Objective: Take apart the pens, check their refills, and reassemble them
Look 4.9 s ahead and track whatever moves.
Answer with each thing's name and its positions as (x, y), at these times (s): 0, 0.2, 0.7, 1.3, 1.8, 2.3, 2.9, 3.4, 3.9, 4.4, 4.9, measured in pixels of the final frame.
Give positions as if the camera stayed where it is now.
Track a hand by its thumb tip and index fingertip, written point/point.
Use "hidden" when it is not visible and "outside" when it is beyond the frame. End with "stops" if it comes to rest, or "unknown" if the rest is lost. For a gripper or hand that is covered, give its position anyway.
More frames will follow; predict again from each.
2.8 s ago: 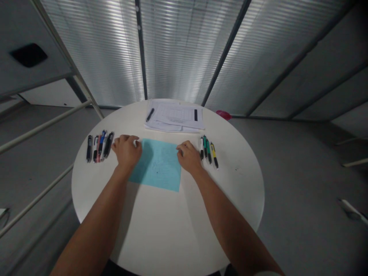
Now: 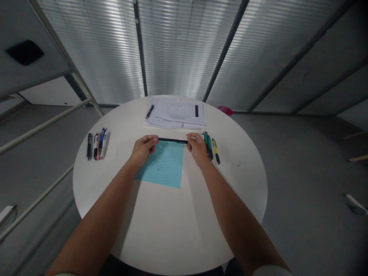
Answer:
black pen: (172, 140) (172, 140) (172, 139) (172, 139) (172, 139) (172, 139) (172, 142) (179, 137) (179, 138) (178, 140) (177, 142)
silver pen tip cone: hidden hidden hidden hidden hidden hidden hidden (153, 138) (157, 145) stops
left hand: (158, 140)/(158, 138) (159, 139)/(158, 139) (158, 140)/(158, 139) (159, 140)/(158, 139) (158, 140)/(157, 139) (158, 140)/(157, 139) (158, 139)/(157, 138) (156, 136)/(154, 137) (159, 147)/(161, 145) (157, 147)/(160, 142) (162, 145)/(162, 139)
right hand: (187, 135)/(187, 136) (187, 135)/(187, 136) (186, 136)/(187, 136) (183, 140)/(186, 134) (183, 139)/(187, 133) (185, 136)/(184, 137) (177, 145)/(177, 143) (185, 139)/(184, 139) (185, 139)/(186, 136) (184, 139)/(185, 138) (183, 142)/(184, 140)

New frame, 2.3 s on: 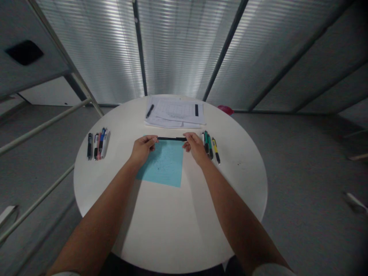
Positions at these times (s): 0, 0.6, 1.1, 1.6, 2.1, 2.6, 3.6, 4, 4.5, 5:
black pen: (172, 139) (172, 141) (179, 137) (179, 137) (178, 139) (177, 142) (186, 135) (185, 138) (190, 137) (179, 137)
silver pen tip cone: hidden hidden (153, 137) (158, 145) (158, 143) stops
left hand: (158, 139)/(157, 138) (158, 139)/(157, 138) (156, 135)/(154, 136) (159, 147)/(161, 145) (157, 147)/(160, 141) (162, 144)/(162, 138) (150, 136)/(148, 135) (152, 137)/(150, 137) (152, 137)/(151, 137) (155, 137)/(154, 137)
right hand: (185, 136)/(184, 136) (177, 144)/(177, 142) (185, 139)/(184, 138) (185, 138)/(186, 135) (184, 138)/(185, 137) (183, 141)/(184, 140) (192, 134)/(194, 134) (191, 132)/(191, 135) (196, 134)/(194, 133) (183, 146)/(178, 142)

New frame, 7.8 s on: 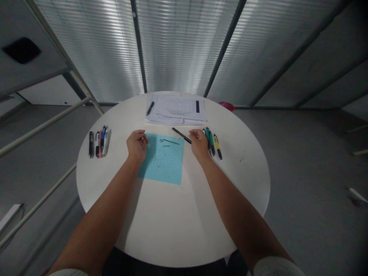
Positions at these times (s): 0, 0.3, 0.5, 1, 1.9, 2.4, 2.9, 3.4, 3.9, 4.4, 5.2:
black pen: (182, 136) (182, 136) (181, 135) (182, 135) (183, 130) (186, 128) (188, 128) (187, 132) (181, 138) (180, 139) (182, 136)
left hand: (143, 135)/(143, 132) (144, 136)/(144, 132) (144, 137)/(144, 133) (145, 137)/(145, 134) (146, 138)/(147, 135) (148, 138)/(148, 135) (147, 137)/(148, 136) (149, 137)/(150, 135) (150, 137)/(151, 135) (150, 137)/(151, 135) (152, 138)/(154, 136)
right hand: (191, 135)/(189, 132) (191, 137)/(188, 133) (189, 138)/(185, 135) (186, 140)/(180, 138) (190, 137)/(185, 126) (191, 133)/(188, 123) (190, 131)/(186, 128) (184, 135)/(184, 133) (182, 140)/(180, 138) (181, 142)/(179, 139) (180, 137)/(179, 138)

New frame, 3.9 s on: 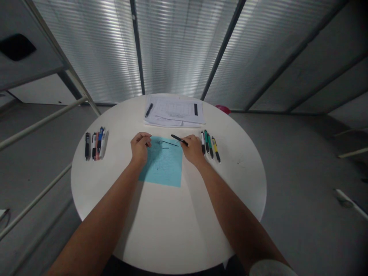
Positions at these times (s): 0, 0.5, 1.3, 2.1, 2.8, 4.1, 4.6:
left hand: (149, 139)/(150, 137) (150, 139)/(151, 137) (152, 140)/(154, 138) (163, 141)/(164, 141) (162, 139)/(160, 139) (165, 141)/(165, 140) (159, 143)/(162, 138)
right hand: (181, 142)/(179, 140) (180, 144)/(178, 142) (179, 139)/(178, 140) (174, 144)/(173, 141) (175, 142)/(172, 144) (174, 143)/(172, 146) (177, 140)/(177, 142)

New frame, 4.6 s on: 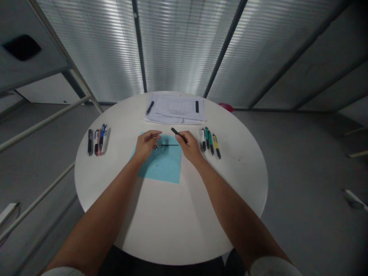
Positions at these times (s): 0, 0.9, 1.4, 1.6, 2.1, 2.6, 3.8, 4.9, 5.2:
black pen: (179, 136) (190, 129) (181, 135) (178, 139) (180, 135) (177, 139) (175, 140) (184, 133) (182, 135)
thin ink refill: (170, 145) (170, 145) (170, 145) (170, 145) (172, 133) (167, 137) (164, 134) hidden hidden
left hand: (159, 139)/(162, 134) (157, 141)/(161, 134) (154, 139)/(157, 133) (151, 138)/(155, 132) (158, 136)/(161, 136) (161, 132)/(164, 136) (150, 124)/(153, 129) (163, 139)/(166, 135) (140, 133)/(144, 129)
right hand: (177, 136)/(176, 138) (189, 131)/(186, 131) (181, 138)/(181, 136) (179, 145)/(176, 142) (180, 136)/(177, 134) (173, 141)/(171, 137) (175, 141)/(168, 132) (182, 134)/(179, 125) (180, 137)/(179, 132)

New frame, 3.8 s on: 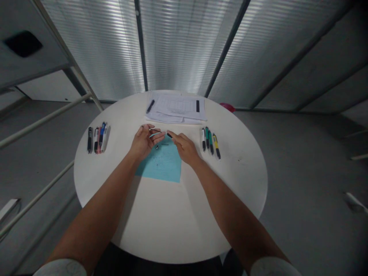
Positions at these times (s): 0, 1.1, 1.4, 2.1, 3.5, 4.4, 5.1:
black pen: (174, 139) (183, 132) (182, 134) (173, 141) (170, 146) (170, 146) (173, 143)
left hand: (149, 122)/(152, 127) (162, 138)/(165, 134) (139, 131)/(144, 127) stops
right hand: (175, 140)/(168, 131) (181, 133)/(178, 124) (179, 135)/(178, 131) (175, 143)/(171, 140) (171, 147)/(166, 144) (170, 147)/(165, 143) (172, 144)/(169, 143)

